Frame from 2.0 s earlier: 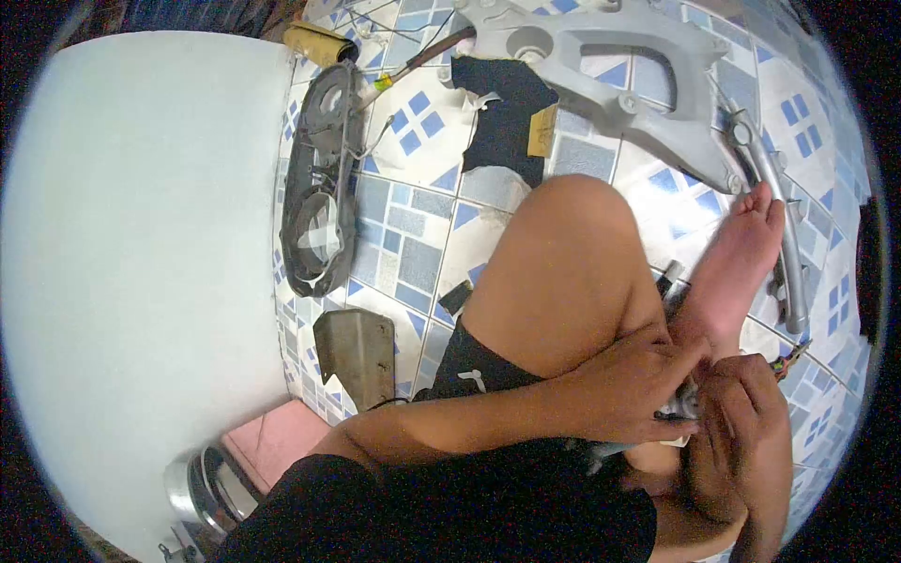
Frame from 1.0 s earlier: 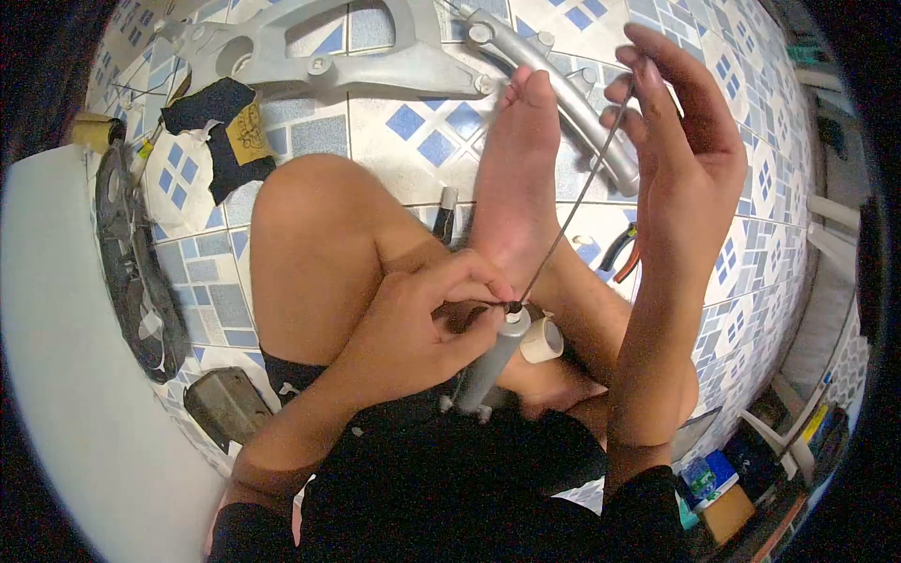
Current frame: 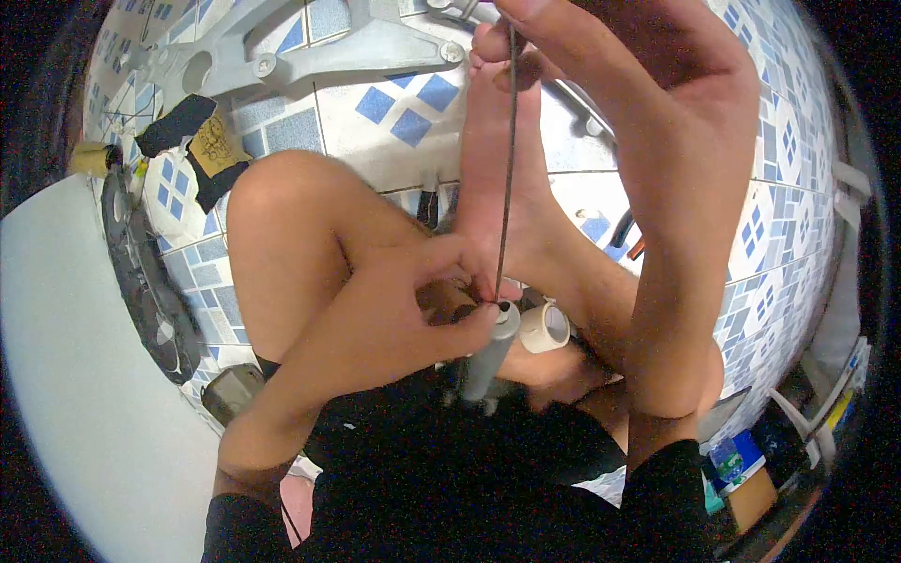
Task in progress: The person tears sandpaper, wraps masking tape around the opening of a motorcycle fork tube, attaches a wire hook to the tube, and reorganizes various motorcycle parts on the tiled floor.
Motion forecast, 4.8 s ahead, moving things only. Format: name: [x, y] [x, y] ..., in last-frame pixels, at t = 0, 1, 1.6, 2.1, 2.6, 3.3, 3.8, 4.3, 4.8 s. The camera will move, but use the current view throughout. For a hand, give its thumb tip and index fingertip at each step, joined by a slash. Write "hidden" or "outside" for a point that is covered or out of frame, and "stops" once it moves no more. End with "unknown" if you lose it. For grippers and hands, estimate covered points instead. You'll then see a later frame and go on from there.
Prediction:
silver fork tube: [486, 359] [478, 399] outside [479, 550] [532, 548] [475, 521] [453, 542] outside hidden
wire hook: [507, 162] [497, 209] hidden hidden hidden hidden hidden hidden hidden
left hand: [488, 319]/[488, 305] [506, 290]/[520, 272] unknown
right hand: [531, 13]/outside [535, 310]/[536, 264] outside [426, 531]/[443, 529] [425, 512]/[426, 476] [518, 546]/[506, 512] [487, 561]/[458, 517] outside/[495, 546] outside/[451, 550]

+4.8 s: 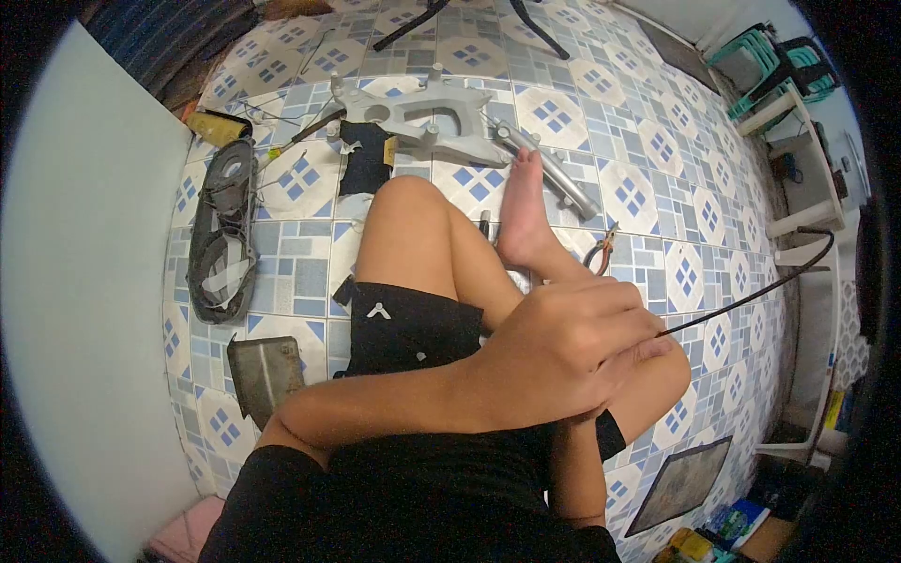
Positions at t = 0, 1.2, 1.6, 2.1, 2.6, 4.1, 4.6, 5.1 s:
silver fork tube: hidden [506, 316] [554, 303] [598, 314] [612, 309] hidden hidden [514, 243]
wire hook: [746, 298] [744, 302] [414, 96] hidden hidden hidden hidden outside
left hand: [647, 345]/[653, 335] [672, 345]/[658, 326] outside unknown
right hand: [555, 325]/[542, 305] [542, 312]/[550, 298] [510, 315]/[526, 301] [524, 305]/[547, 305] [546, 318]/[568, 296] unknown

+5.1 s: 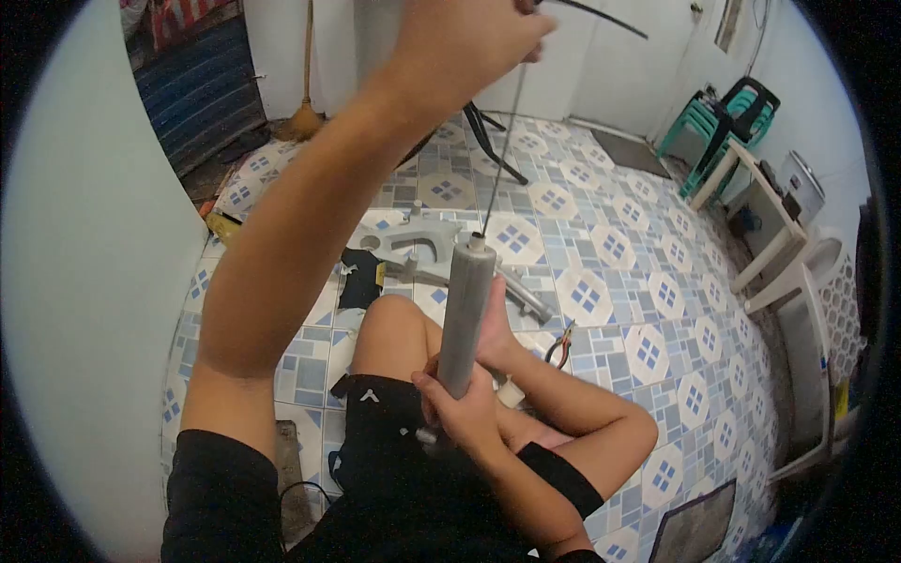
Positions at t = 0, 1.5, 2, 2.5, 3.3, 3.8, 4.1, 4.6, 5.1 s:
silver fork tube: [462, 324] [504, 368] [485, 371] [466, 369] [432, 361] [408, 358] [414, 361] [367, 348] [228, 328]
wire hook: [507, 134] [495, 248] [462, 243] [439, 233] [392, 231] [370, 235] [383, 236] [297, 234] [234, 234]
gray transmission cover: hidden [232, 319] [209, 319] [194, 327] [187, 335] [196, 343] stops
left hand: [565, 24]/[547, 31] [265, 362]/[250, 353] [230, 349]/[216, 347] [191, 344]/[185, 353] [154, 349]/[167, 359] [161, 355]/[176, 369] [164, 358]/[176, 372] [198, 324]/[197, 319] [244, 306]/[238, 309]
right hand: [414, 376]/[426, 375] [505, 367]/[497, 373] [482, 379]/[479, 384] [466, 373]/[464, 380] [433, 374]/[437, 380] [412, 374]/[419, 375] [421, 368]/[426, 372] [368, 358]/[375, 366] [406, 344]/[402, 348]

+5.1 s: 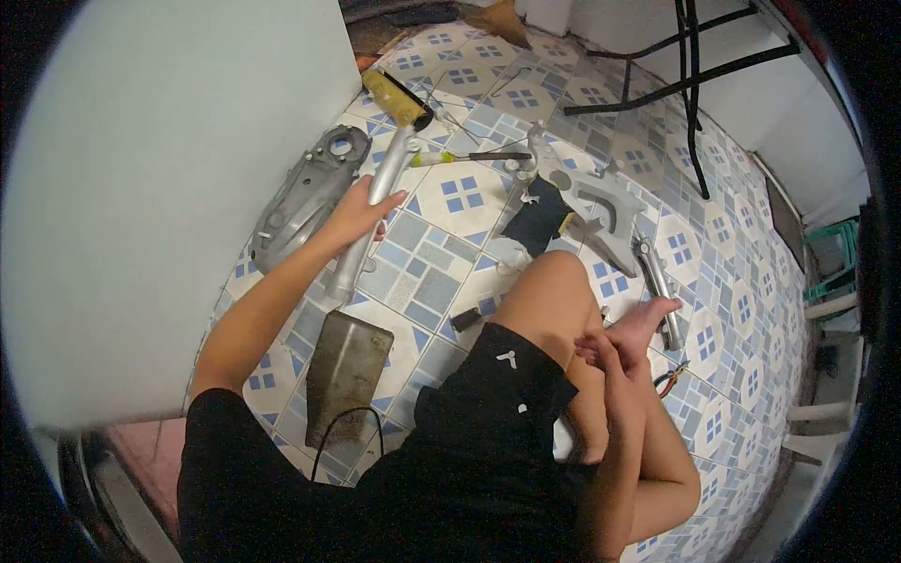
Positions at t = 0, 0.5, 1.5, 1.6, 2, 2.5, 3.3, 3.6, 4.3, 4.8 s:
silver fork tube: [372, 214] [356, 201] [358, 205] [353, 214] stops
silver fork tube with brackets: [657, 289] [665, 286] [692, 289] [696, 287] [694, 291] [687, 296] [718, 316] [625, 261] [384, 232] [380, 199]
left hand: [407, 198]/[393, 195] [371, 210]/[349, 194] [390, 216]/[385, 192] [426, 211]/[429, 190] [607, 266]/[609, 236] [607, 267]/[604, 240] [633, 265]/[632, 246] [652, 238]/[637, 235] [415, 216]/[393, 195] [395, 199]/[375, 182]
right hand: [597, 340]/[587, 339] [674, 326]/[685, 319] [701, 323]/[714, 310] [706, 320]/[720, 308] [698, 322]/[709, 315] [690, 325]/[699, 327] [701, 355]/[695, 350] [637, 343]/[644, 320] [644, 402]/[642, 398] [673, 283]/[657, 272]

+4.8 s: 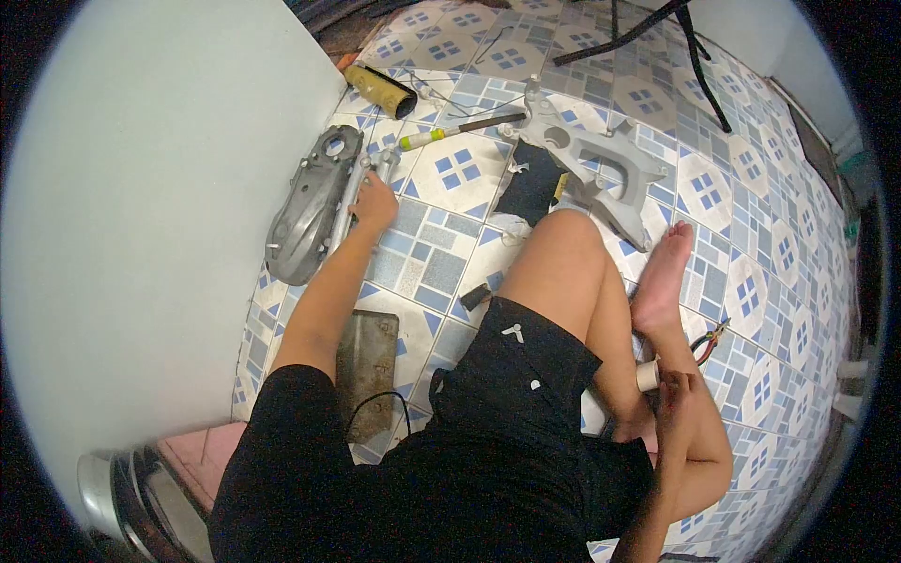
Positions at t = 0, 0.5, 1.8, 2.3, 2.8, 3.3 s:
silver fork tube with brackets: [374, 190] [374, 203] [375, 217] [375, 217] [375, 217] hidden
torn black sandpaper sheet: [531, 182] [531, 182] [531, 182] [503, 179] [543, 169] [494, 177]
masking tape roll: [648, 374] [650, 374] [650, 306] [657, 297] stops
small folded sandpaper piece: [476, 297] [476, 297] hidden [481, 199] [649, 308] [643, 319]
left hand: [389, 188]/[367, 175] [395, 201]/[375, 187] [525, 239]/[530, 222] [489, 201]/[486, 197] [635, 305]/[653, 269] [497, 203]/[474, 188]
right hand: [690, 233]/[673, 221] [649, 376]/[649, 366] [653, 319]/[661, 312] [638, 293]/[647, 284] [658, 292]/[646, 278] [656, 310]/[651, 304]

